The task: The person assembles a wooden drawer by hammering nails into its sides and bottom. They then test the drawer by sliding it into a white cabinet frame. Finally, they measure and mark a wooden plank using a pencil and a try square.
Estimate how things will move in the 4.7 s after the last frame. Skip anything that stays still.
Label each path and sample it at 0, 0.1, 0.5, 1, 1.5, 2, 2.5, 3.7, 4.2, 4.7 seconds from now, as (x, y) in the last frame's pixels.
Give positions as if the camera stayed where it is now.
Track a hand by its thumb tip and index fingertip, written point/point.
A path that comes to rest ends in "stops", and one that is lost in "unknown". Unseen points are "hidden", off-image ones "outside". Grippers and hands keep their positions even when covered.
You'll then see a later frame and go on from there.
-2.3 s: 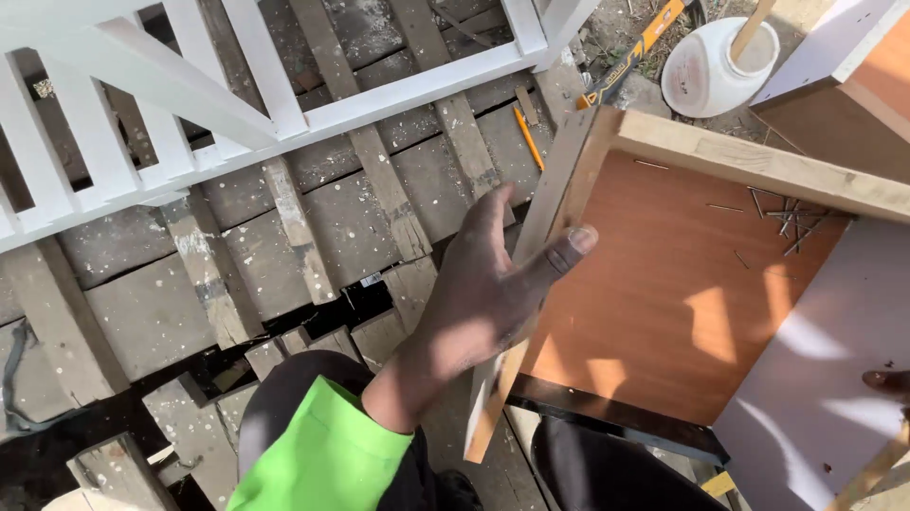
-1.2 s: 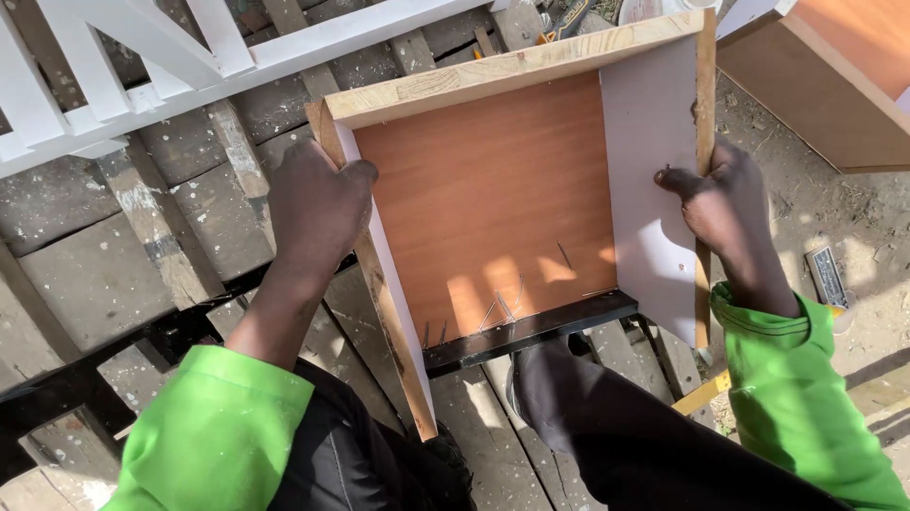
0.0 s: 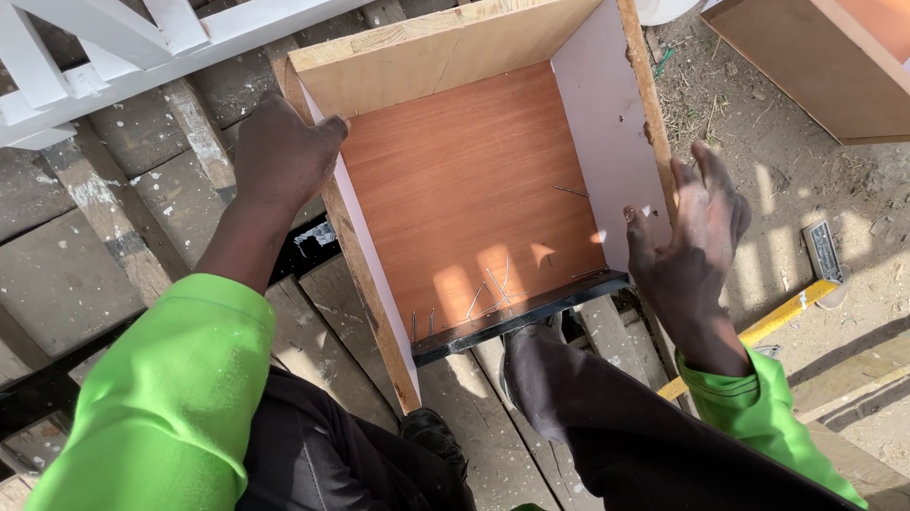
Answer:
bunch of nails: (491, 294) (489, 291) (489, 291) (494, 281) (500, 272) (501, 280) (500, 276) (510, 210) stops
left hand: (341, 120)/(299, 124) (337, 115)/(283, 98) (417, 113)/(386, 56) (495, 198)/(508, 234) (485, 257)/(479, 269) (469, 272)/(473, 286) (477, 244)/(477, 253) (498, 184)/(504, 220) (491, 202)/(502, 228) (499, 203)/(504, 232)
right hand: (636, 209)/(676, 162) (593, 230)/(589, 214) (552, 257)/(538, 248) (494, 258)/(482, 246) (517, 293)/(516, 269) (512, 291)/(519, 275) (515, 270)/(515, 267) (590, 254)/(594, 269) (582, 258)/(587, 269) (553, 234)/(550, 242)

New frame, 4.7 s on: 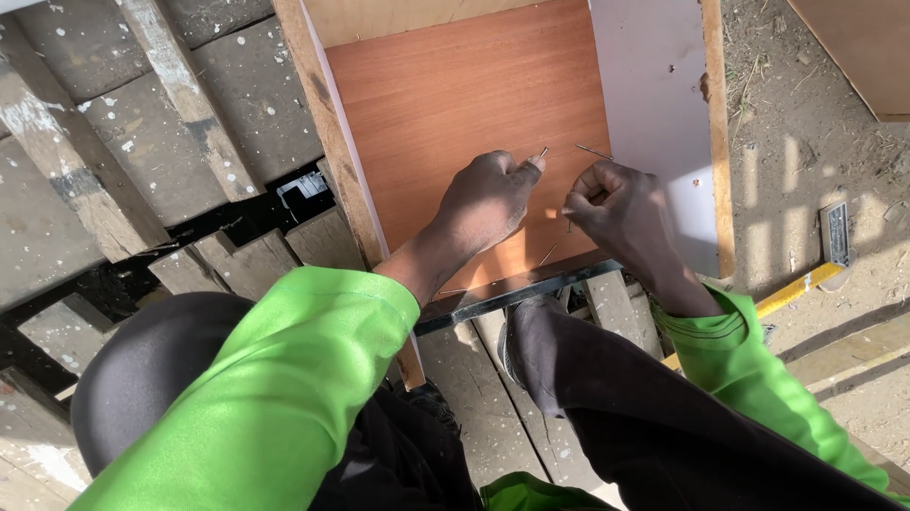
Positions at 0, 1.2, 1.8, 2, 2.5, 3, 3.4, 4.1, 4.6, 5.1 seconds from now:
bunch of nails: (537, 159) (538, 166) (526, 182) (528, 179) (533, 175) (523, 188) (505, 176) hidden hidden (527, 185)
left hand: (523, 157)/(524, 191) (535, 124)/(532, 164) (527, 98)/(484, 145) (507, 87)/(481, 146) (489, 74)/(464, 116) (501, 122)/(512, 128) (498, 90)/(500, 133) (499, 95)/(485, 136) (505, 100)/(478, 138) (536, 116)/(537, 174)
right hand: (579, 197)/(574, 206) (457, 269)/(468, 288) (472, 238)/(483, 248) (537, 167)/(543, 179) (466, 236)/(471, 234) (469, 258)/(479, 269) (515, 203)/(493, 197) (542, 220)/(536, 222) (539, 219)/(536, 218) (535, 161)/(535, 189)

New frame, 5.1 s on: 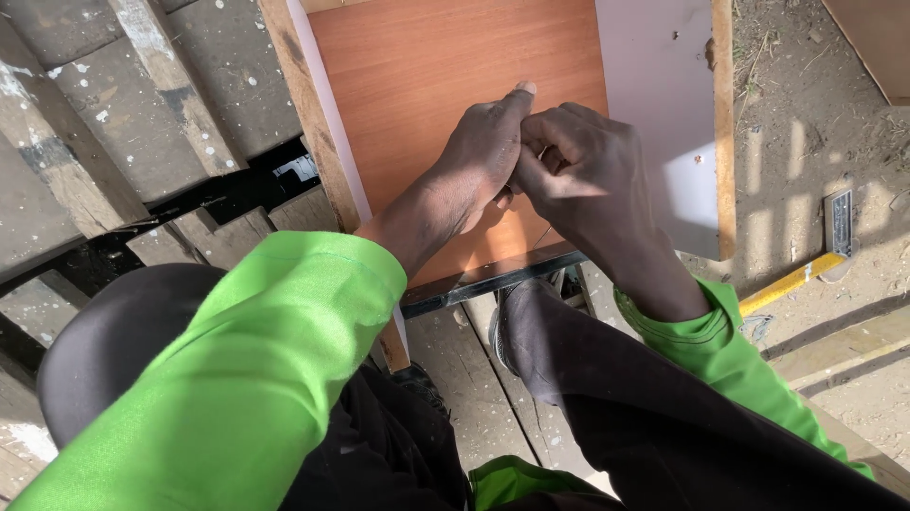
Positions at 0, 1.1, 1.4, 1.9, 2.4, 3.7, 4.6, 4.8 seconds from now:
bunch of nails: (515, 163) (532, 148) (510, 176) (541, 152) (557, 139) (520, 61) (483, 136) (490, 140)
left hand: (526, 89)/(526, 151) (508, 68)/(489, 131) (524, 59)/(517, 130) (486, 43)/(497, 92) (492, 41)/(489, 103) (476, 25)/(451, 92) (482, 57)/(478, 83) (479, 79)/(493, 85)
right hand: (524, 137)/(523, 167) (555, 158)/(554, 169) (554, 155)/(554, 162) (549, 232)/(552, 222) (578, 151)/(563, 140) (537, 64)/(528, 68) (485, 127)/(489, 136) (464, 183)/(479, 196)

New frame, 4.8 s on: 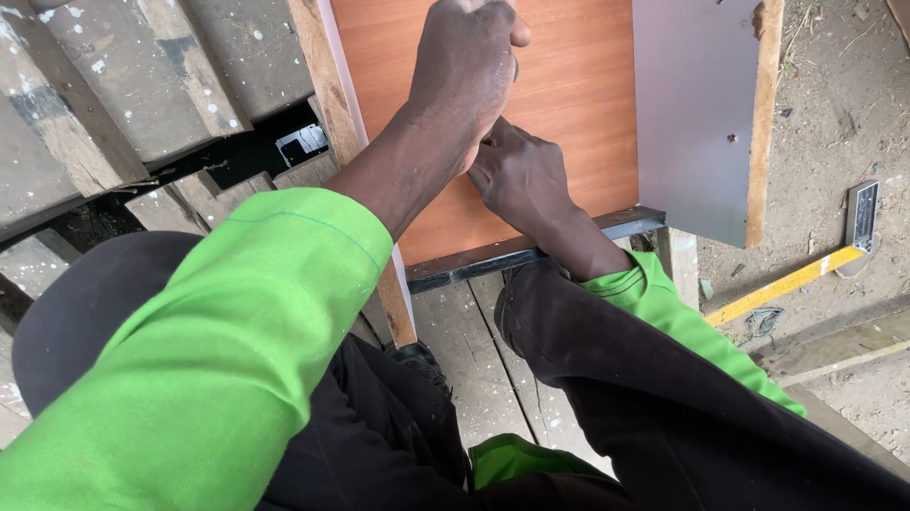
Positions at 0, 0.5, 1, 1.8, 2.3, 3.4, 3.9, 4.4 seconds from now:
wooden drawer with black edge strip: (498, 92) (498, 92) (498, 92) (498, 92) (498, 92) (498, 92) (516, 93) (512, 86)
bunch of nails: (515, 104) (531, 116) (693, 120) outside (823, 92) (819, 53) stops
left hand: (503, 40)/(518, 48) (530, 31)/(522, 97) (604, 52)/(581, 94) outside outside outside outside (447, 246)/(346, 200)
right hand: (478, 157)/(493, 172) (524, 98)/(531, 106) (612, 47)/(568, 62) outside (840, 76)/(833, 62) (823, 172)/(841, 167) outside outside

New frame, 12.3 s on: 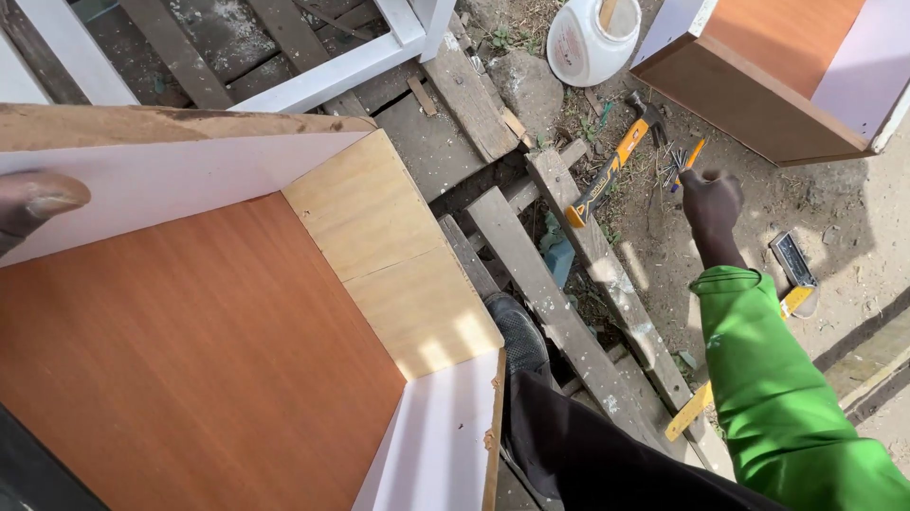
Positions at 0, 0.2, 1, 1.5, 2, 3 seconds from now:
wooden drawer with black edge strip: hidden (233, 359) (255, 344) (373, 250) (353, 219) (344, 207)
right hand: (684, 167)/(698, 178) (597, 223)/(600, 215) (509, 316)/(498, 304) (525, 148)/(567, 170) (479, 84)/(521, 93) (532, 251)/(545, 252)

